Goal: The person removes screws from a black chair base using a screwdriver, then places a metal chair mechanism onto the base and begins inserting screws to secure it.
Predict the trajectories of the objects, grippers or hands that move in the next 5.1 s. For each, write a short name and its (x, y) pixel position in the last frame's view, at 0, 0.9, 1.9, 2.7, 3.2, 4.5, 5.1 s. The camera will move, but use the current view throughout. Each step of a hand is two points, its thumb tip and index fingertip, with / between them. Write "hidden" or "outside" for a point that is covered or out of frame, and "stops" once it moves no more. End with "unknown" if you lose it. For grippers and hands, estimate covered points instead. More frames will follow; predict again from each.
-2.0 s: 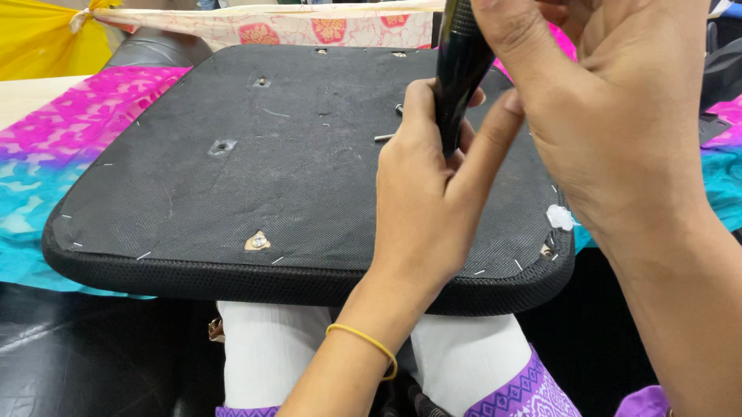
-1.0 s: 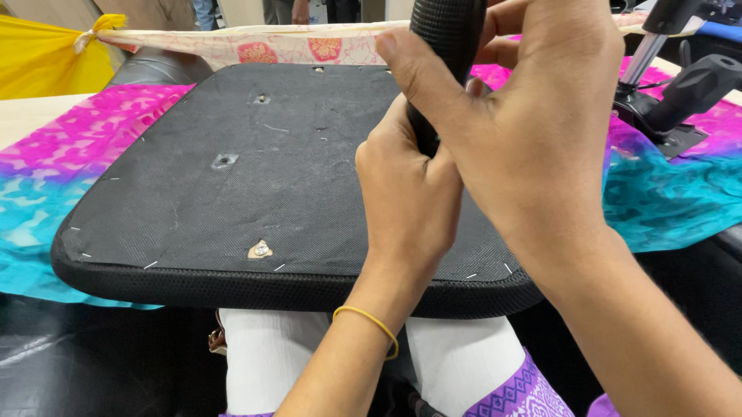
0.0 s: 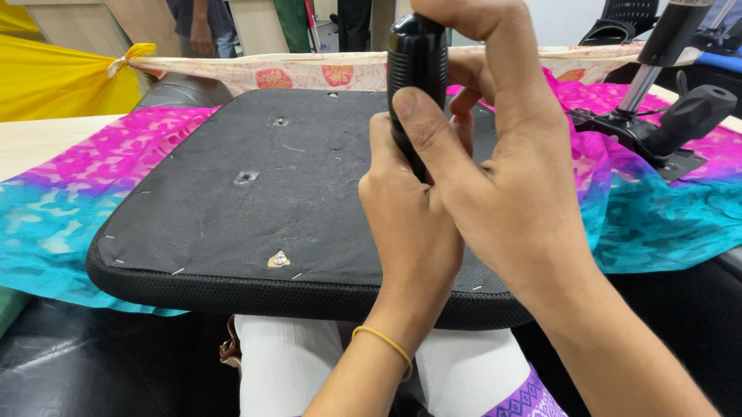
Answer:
black-handled screwdriver: (420, 156) (405, 138) (416, 140) (412, 145) (403, 147) (405, 147) (394, 141)
left hand: (465, 118)/(432, 140) (449, 118)/(449, 123) (433, 124)/(454, 141) (416, 159)/(424, 128) (420, 176)/(414, 156) (397, 164)/(415, 154) (414, 181)/(398, 161)
right hand: (397, 100)/(426, 31) (421, 97)/(463, 23) (414, 106)/(470, 14) (405, 107)/outside (381, 134)/(393, 88) (406, 139)/(411, 89) (375, 158)/(402, 125)

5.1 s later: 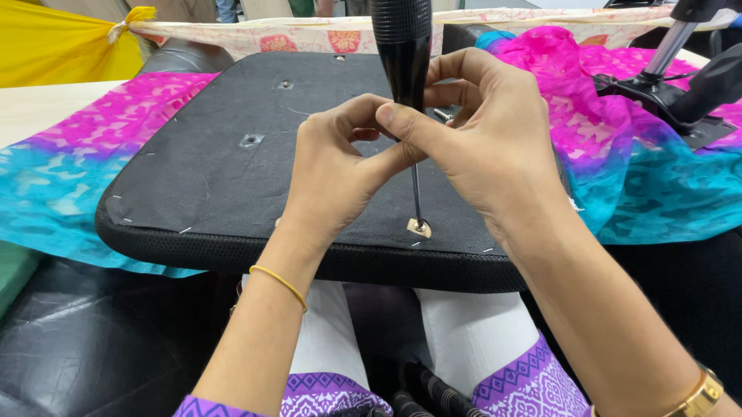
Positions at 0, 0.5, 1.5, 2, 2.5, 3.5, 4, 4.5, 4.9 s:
black-handled screwdriver: (409, 102) (409, 100) (439, 96) (444, 91) (435, 100) (413, 102) (431, 114) (423, 105) (425, 99)
silver screw: (420, 226) (418, 226) (407, 223) (410, 226) (404, 223) (403, 229) (401, 223) (408, 220) (408, 223)
left hand: (429, 145)/(413, 125) (415, 145)/(423, 125) (445, 127)/(440, 118) (439, 126)/(457, 143) (422, 131)/(432, 118) (422, 133)/(442, 150) (431, 182)/(420, 172) (428, 185)/(419, 173) (426, 188)/(419, 176)
right hand: (389, 119)/(419, 85) (379, 106)/(416, 84) (406, 81)/(453, 48) (413, 88)/(454, 66) (426, 104)/(431, 80) (381, 104)/(418, 80) (453, 89)/(431, 67) (421, 106)/(416, 66) (410, 108)/(424, 68)

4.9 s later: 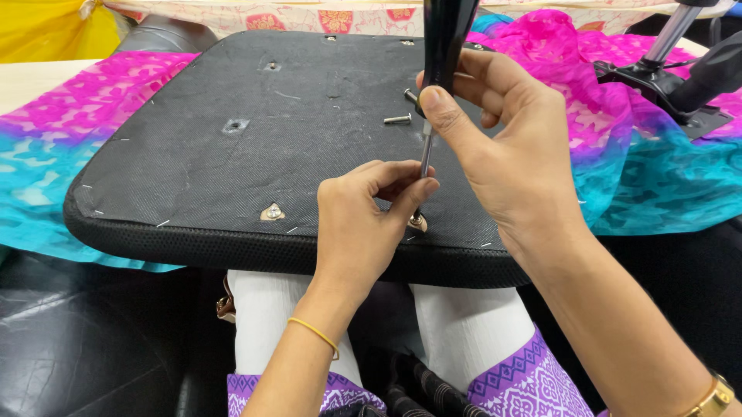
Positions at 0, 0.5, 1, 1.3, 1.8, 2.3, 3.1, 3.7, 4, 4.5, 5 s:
black-handled screwdriver: (435, 90) (419, 112) (424, 112) (428, 109) (442, 108) (443, 110) (410, 135) (334, 106) (269, 110) (284, 120) (284, 120)
left hand: (433, 184)/(426, 171) (430, 185)/(430, 172) (431, 186)/(430, 174) (431, 186)/(431, 173) (432, 188)/(429, 175) (435, 197)/(426, 174) (431, 185)/(402, 190) (280, 134)/(313, 165) (290, 156)/(260, 152) (419, 128)/(360, 87) (442, 102)/(386, 56)
right hand: (420, 100)/(434, 57) (428, 101)/(410, 68) (422, 96)/(415, 65) (427, 103)/(428, 71) (407, 102)/(444, 75) (421, 112)/(463, 98) (448, 155)/(450, 141) (436, 155)/(436, 147) (411, 175)/(416, 142) (417, 170)/(433, 131) (418, 166)/(434, 131)

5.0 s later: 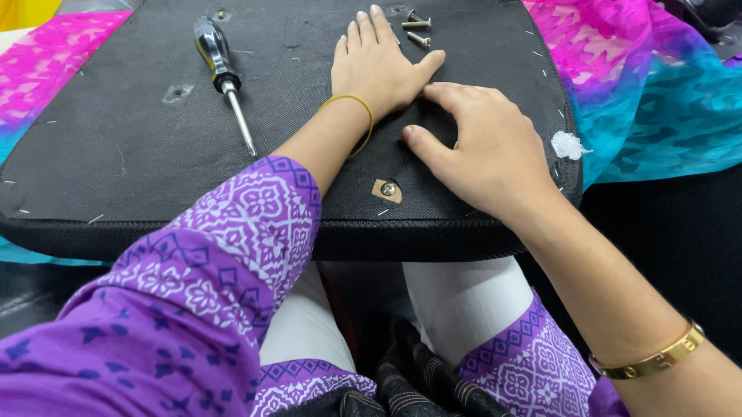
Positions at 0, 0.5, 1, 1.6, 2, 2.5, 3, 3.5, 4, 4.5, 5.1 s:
silver screw: hidden hidden hidden hidden hidden (450, 23) (481, 60) (525, 114) (595, 199) (599, 185) hidden
bunch of silver screws: (414, 30) (439, 31) (425, 31) (440, 29) (440, 24) hidden hidden hidden (420, 49) stops
left hand: (439, 56)/(371, 3) (410, 37)/(427, 19) (384, 29)/(384, 30) (438, 25)/(434, 21) (425, 32)/(423, 28) (406, 42)/(437, 12) (428, 31)/(430, 35) (439, 45)/(441, 40) (581, 157)/(567, 158) (605, 150)/(584, 165) (598, 151)/(583, 154)
right hand: (410, 135)/(429, 90) (403, 143)/(416, 100) (391, 146)/(403, 76) (385, 146)/(408, 79) (389, 146)/(409, 86) (389, 145)/(409, 86) (388, 146)/(406, 89) (426, 147)/(441, 102) (563, 294)/(555, 260) (609, 214)/(602, 194) (603, 193)/(579, 183)

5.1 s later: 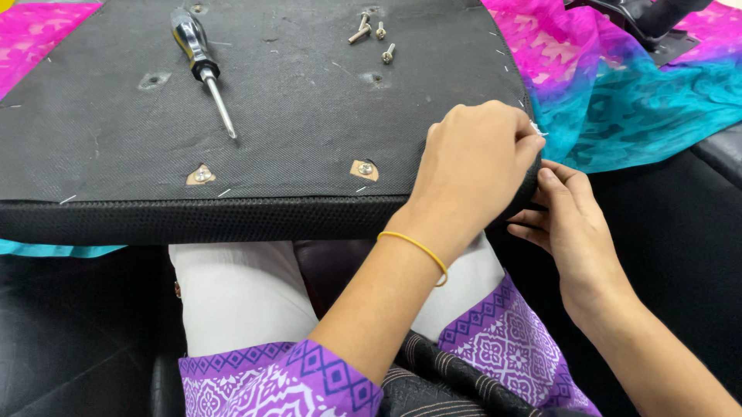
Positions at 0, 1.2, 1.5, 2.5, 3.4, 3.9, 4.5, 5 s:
black padded chair seat: (261, 97) (261, 97) (261, 97) (238, 137) (208, 172) (242, 185) (295, 142) (284, 149)
silver screw: hidden (525, 150) (530, 157) (221, 258) stops
left hand: (540, 134)/(528, 138) (547, 157)/(549, 132) (526, 168)/(578, 105) (171, 202)/(177, 198) (63, 219)/(100, 206) (70, 216)/(99, 192) (135, 129)/(168, 134) (124, 116)/(55, 118)
right hand: (549, 176)/(530, 168) (551, 149)/(505, 160) (550, 147)/(509, 150) (445, 217)/(422, 236) (422, 98)/(407, 113) (455, 122)/(434, 121) (485, 136)/(463, 128) (392, 95)/outside

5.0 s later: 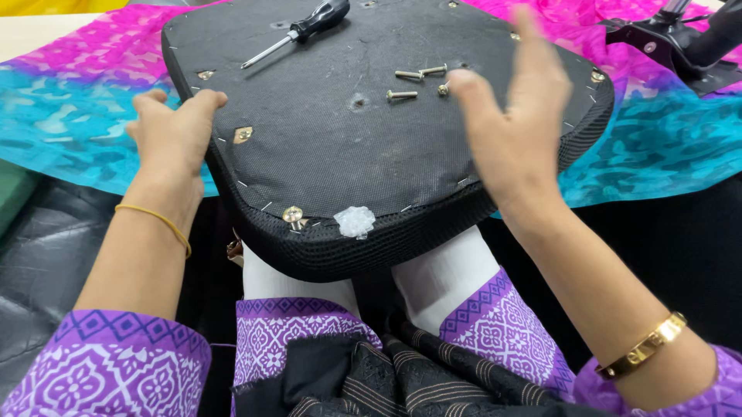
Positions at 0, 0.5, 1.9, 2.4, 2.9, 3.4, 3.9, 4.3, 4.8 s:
black-handled screwdriver: (299, 31) (307, 24) (405, 31) (310, 74) (320, 76) (346, 70) (357, 64) (356, 76) (361, 77)
silver screw: (293, 215) (293, 215) (310, 206) (319, 213) (320, 212) (317, 214) (316, 212) (319, 217) (309, 214)
left hand: (220, 96)/(164, 95) (298, 62)/(272, 44) (331, 215)/(315, 193) (337, 219)/(307, 189) (333, 219)/(307, 195) (334, 220)/(314, 196) (336, 222)/(322, 196) (333, 226)/(322, 197) (335, 219)/(317, 201)
right hand: (456, 86)/(531, 5) (306, 173)/(322, 107) (395, 59)/(373, 67) (313, 124)/(289, 116) (322, 129)/(299, 118) (336, 124)/(309, 108) (323, 115)/(315, 123) (334, 127)/(322, 140) (340, 125)/(323, 141)

